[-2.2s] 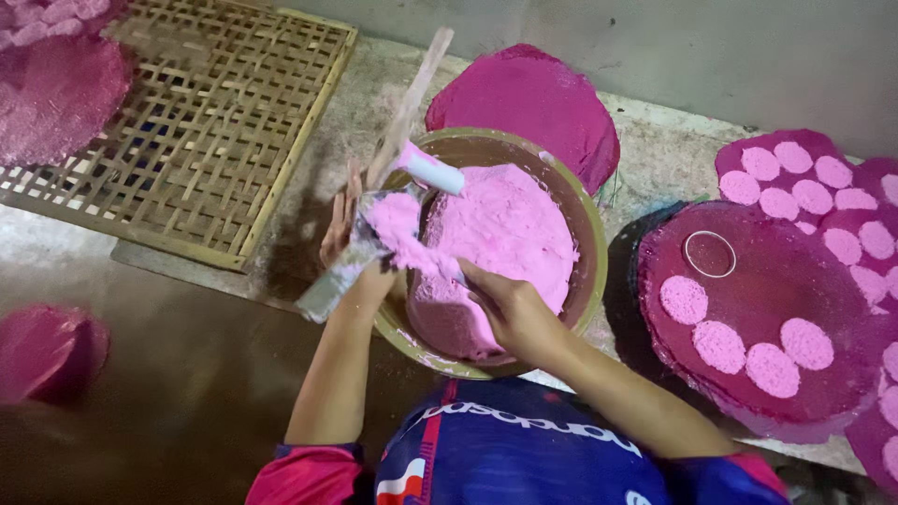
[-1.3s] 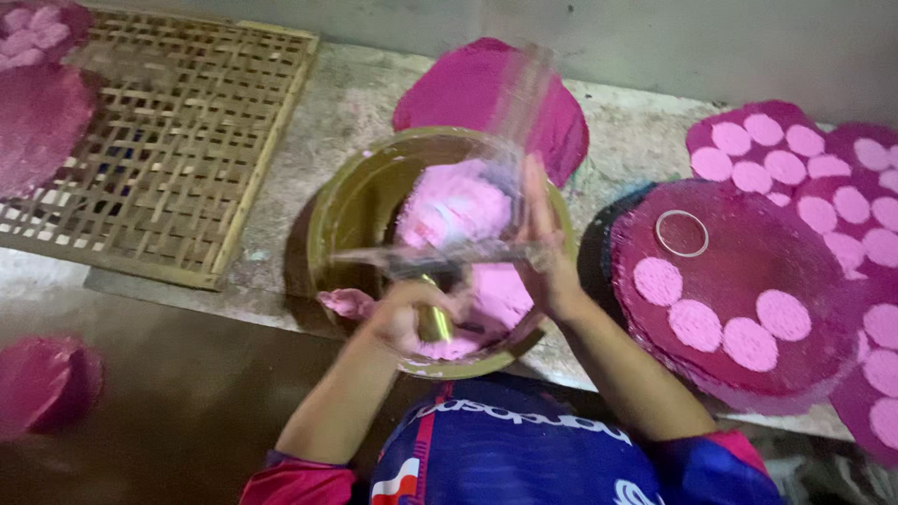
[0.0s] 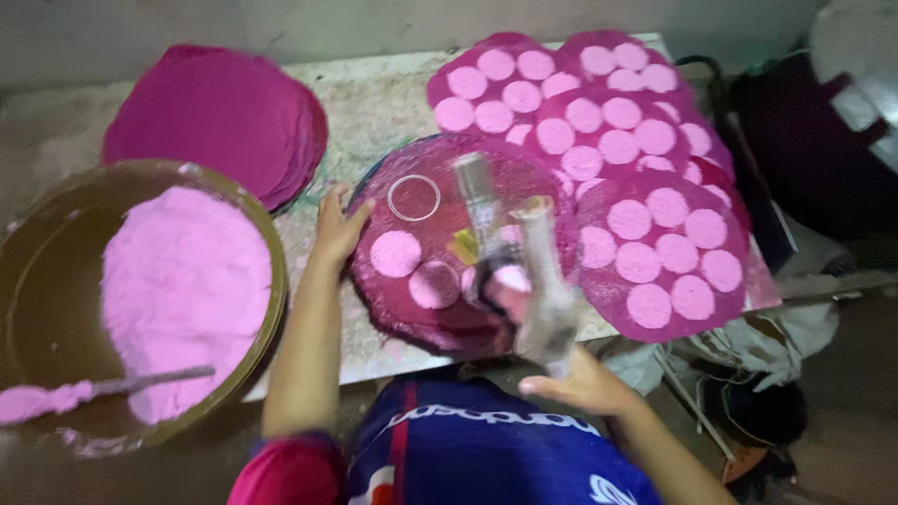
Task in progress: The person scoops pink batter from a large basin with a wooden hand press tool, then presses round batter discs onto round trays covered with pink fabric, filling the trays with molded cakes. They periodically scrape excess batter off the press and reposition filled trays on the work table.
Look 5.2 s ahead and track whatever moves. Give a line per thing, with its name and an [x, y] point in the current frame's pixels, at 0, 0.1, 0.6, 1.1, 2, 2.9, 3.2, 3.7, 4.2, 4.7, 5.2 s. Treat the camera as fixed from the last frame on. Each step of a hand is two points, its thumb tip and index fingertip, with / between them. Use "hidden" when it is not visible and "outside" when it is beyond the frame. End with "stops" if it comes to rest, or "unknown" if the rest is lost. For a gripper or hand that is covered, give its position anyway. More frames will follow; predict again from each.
wooden hand press with brass nozzle: [522, 288] [559, 290] [552, 268] [522, 257] [420, 259] [397, 234] [377, 240] [395, 231] [394, 231] [542, 231] [595, 239]
white ring mold: [414, 198] [414, 198] [414, 198] [391, 265] [386, 273] [386, 273] [386, 273] [386, 273] [386, 273] [391, 272] [438, 237]
round tray covered with pink mesh: [463, 241] [458, 244] [441, 245] [441, 234] stops
left hand: [383, 202]/[362, 180] [369, 195]/[349, 187] [367, 298]/[346, 280] [389, 305]/[387, 282] [309, 224]/[316, 190] [297, 198]/[312, 191] [273, 190]/[286, 188] [297, 182]/[312, 177] [299, 190]/[322, 169] [405, 304]/[370, 234] [445, 272]/[431, 196]
right hand: [529, 389]/[523, 330] [543, 383]/[554, 319] [522, 358]/[520, 302] [493, 345]/[490, 291] [487, 265]/[484, 307] [429, 243]/[466, 281] [413, 254]/[441, 282] [433, 242]/[460, 282] [439, 254]/[440, 276] [573, 287]/[526, 262] [627, 299]/[567, 281]

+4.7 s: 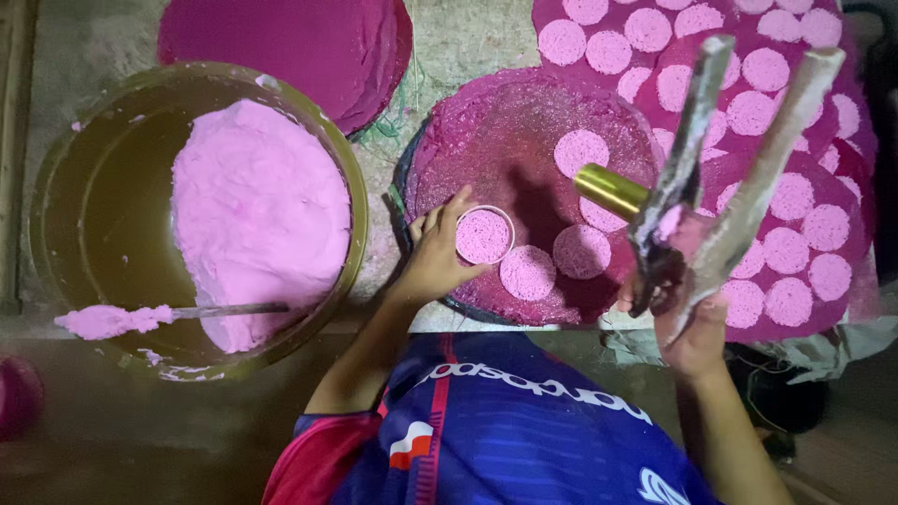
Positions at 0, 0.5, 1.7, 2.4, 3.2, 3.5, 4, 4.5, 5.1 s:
wooden hand press with brass nozzle: [690, 227] [747, 244] [563, 194] [561, 186] [588, 183] [698, 203] [737, 238] [558, 390] [274, 405]
white ring mold: [483, 236] [539, 201] [538, 215] [538, 215] [538, 215] [543, 214] [510, 171] [469, 164] [469, 164]
left hand: [491, 271]/[465, 188] [536, 241]/[538, 153] [448, 108]/[474, 129] [451, 96]/[472, 119] [504, 154]/[510, 135] [545, 249]/[533, 176] [525, 212]/[504, 133] [561, 380]/[565, 362] [288, 431]/[315, 408]
right hand: [726, 305]/[650, 255] [781, 327]/[688, 281] [599, 207]/[621, 249] [596, 201]/[613, 237] [637, 231]/[610, 227] [729, 277]/[669, 255] [750, 318]/[694, 288] [654, 403]/[663, 355] [502, 449]/[511, 404]

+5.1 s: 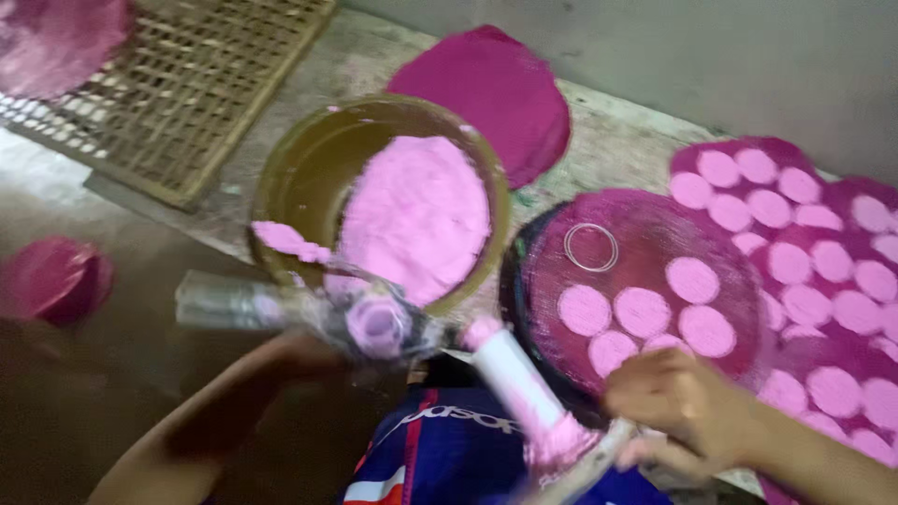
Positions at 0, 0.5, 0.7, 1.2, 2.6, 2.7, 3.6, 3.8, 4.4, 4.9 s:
wooden hand press with brass nozzle: [421, 344] [236, 201] [201, 201] [262, 198] [327, 209] [335, 224] [322, 216] [341, 222] [316, 197] [263, 178]
batter-coated spatula stick: [330, 258] [331, 263] [337, 248] hidden [319, 229] [298, 244] [354, 224] [346, 233] [339, 211] [327, 170]
left hand: [411, 374]/[425, 372] [265, 241]/[270, 229] [239, 226]/[243, 223] [293, 207]/[288, 199] [345, 232]/[350, 205] [351, 235]/[365, 210] [335, 224]/[337, 192] [358, 243]/[361, 188] [339, 212]/[326, 169] [296, 182]/[282, 159]
right hand: [620, 449]/[631, 419] [357, 258]/[356, 229] [354, 264]/[350, 250] [354, 242]/[364, 243] [373, 230]/[350, 206] [335, 230]/[303, 203] [386, 248]/[375, 225] [360, 250]/[360, 237] [359, 232]/[356, 213] [366, 215]/[343, 174]

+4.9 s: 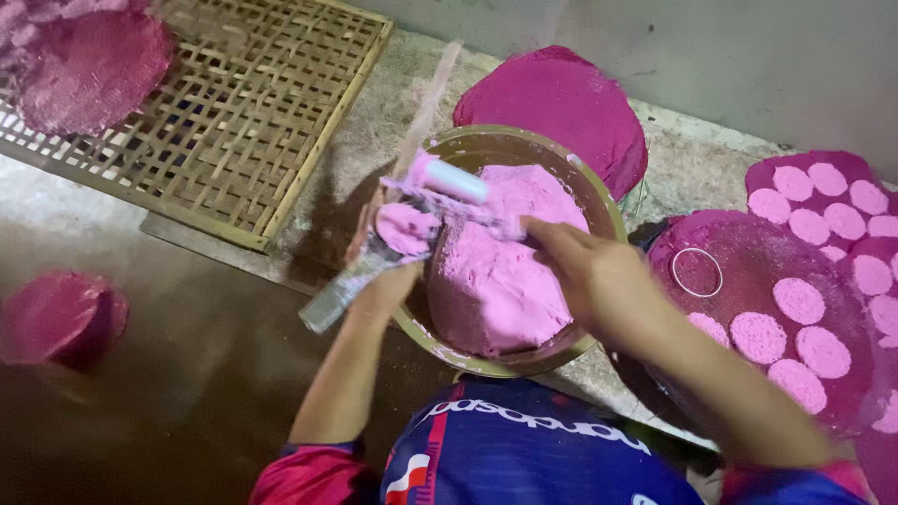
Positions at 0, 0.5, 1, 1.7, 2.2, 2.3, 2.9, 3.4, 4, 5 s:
wooden hand press with brass nozzle: [396, 224] [416, 209] [399, 170] [758, 415] [834, 412] [843, 395] outside outside [822, 371] [781, 304]
batter-coated spatula stick: [484, 217] [504, 227] [468, 297] [461, 321] stops
white ring mold: [696, 272] [696, 272] [696, 272] [696, 272] [696, 272] [696, 272] [696, 272] [705, 328] [742, 325] [742, 325]
left hand: [431, 226]/[415, 203] [447, 223]/[410, 170] [424, 215]/[425, 207] [723, 413]/[709, 386] [833, 438]/[810, 409] [825, 418]/[810, 384] [669, 317]/[632, 280] [688, 372]/[712, 349] [757, 273]/[806, 246] [691, 224]/[706, 225]
right hand: [553, 270]/[528, 227] [518, 266]/[513, 237] [509, 301]/[491, 271] outside outside/[855, 419] outside/[824, 435] outside/[846, 414] outside/[846, 392] [887, 418]/[795, 440] [830, 336]/[815, 368]

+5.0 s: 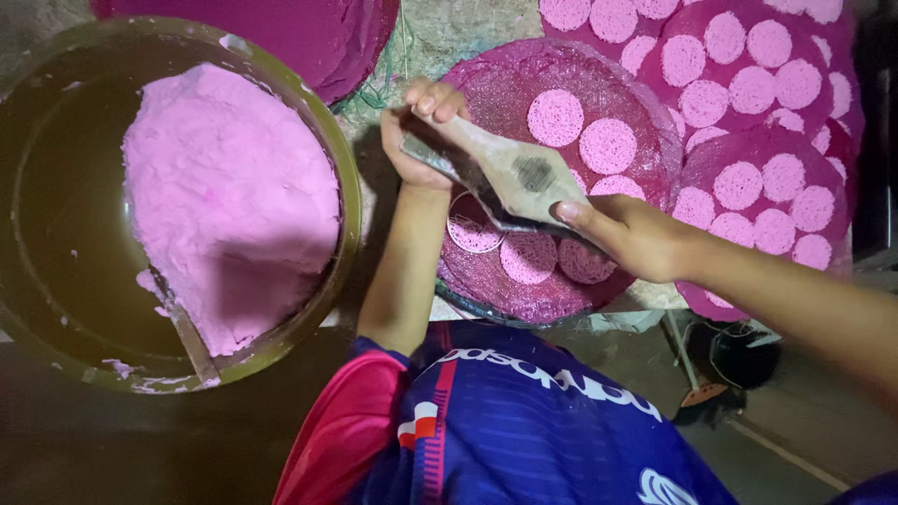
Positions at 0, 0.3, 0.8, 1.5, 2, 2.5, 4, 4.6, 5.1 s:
wooden hand press with brass nozzle: [516, 180] [487, 178] [507, 175] [577, 193] [732, 231] [712, 228] [510, 117] [532, 112] [614, 122]
white ring mold: [476, 222] [476, 222] [476, 222] [478, 224] [498, 166] [519, 164] stops
left hand: [393, 105]/[408, 102] [358, 91]/[380, 93] [386, 86]/[409, 83] [474, 224]/[457, 148] [495, 205]/[476, 114] [520, 156]/[504, 98] [386, 29]/[419, 51] [410, 27]/[440, 49] [508, 148]/[494, 84]
right hand: [562, 208]/[576, 232] [533, 211]/[542, 240] [553, 200]/[568, 246] [648, 276]/[582, 240] [764, 314]/[689, 284] [742, 306]/[668, 263] [547, 140]/[564, 158] [567, 129]/[584, 154] [655, 192]/[614, 193]

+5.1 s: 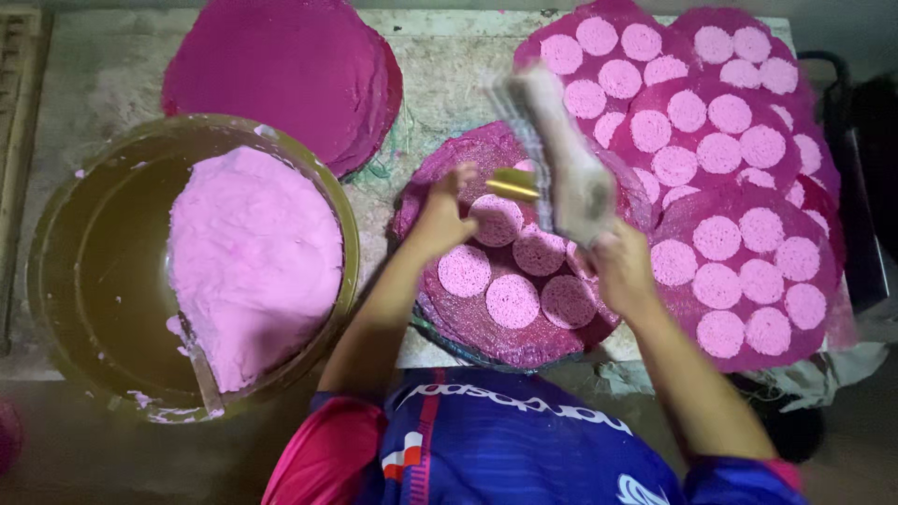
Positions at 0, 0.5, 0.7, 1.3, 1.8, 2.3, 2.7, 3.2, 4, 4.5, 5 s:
wooden hand press with brass nozzle: [568, 182] [742, 280] [764, 293] [767, 309] [645, 324] outside outside [48, 316] [51, 314] [119, 350] [106, 328]
batter-coated spatula stick: [198, 362] [198, 362] [198, 362] [198, 362] [198, 362] [198, 362] [198, 362] [198, 362] [285, 354] [185, 338] [52, 385]
white ring mold: [495, 220] [482, 194] [473, 173] [485, 175] stops
left hand: [487, 207]/[474, 155] [497, 223]/[472, 148] [494, 199]/[467, 114] [475, 161]/[470, 151] [576, 340]/[598, 287] outside/[333, 492] outside/[107, 482] [107, 349]/[112, 334] [106, 321]/[88, 313] [152, 352]/[95, 288] [139, 334]/[116, 299]
right hand: [604, 239]/[580, 243] [758, 338]/[697, 324] [773, 357]/[715, 334] [779, 369]/[718, 344] [658, 384]/[653, 352] outside/[385, 491] outside/[229, 474] [162, 331]/[165, 291] [316, 352]/[310, 345] [219, 345]/[217, 322] [137, 403]/[112, 374]

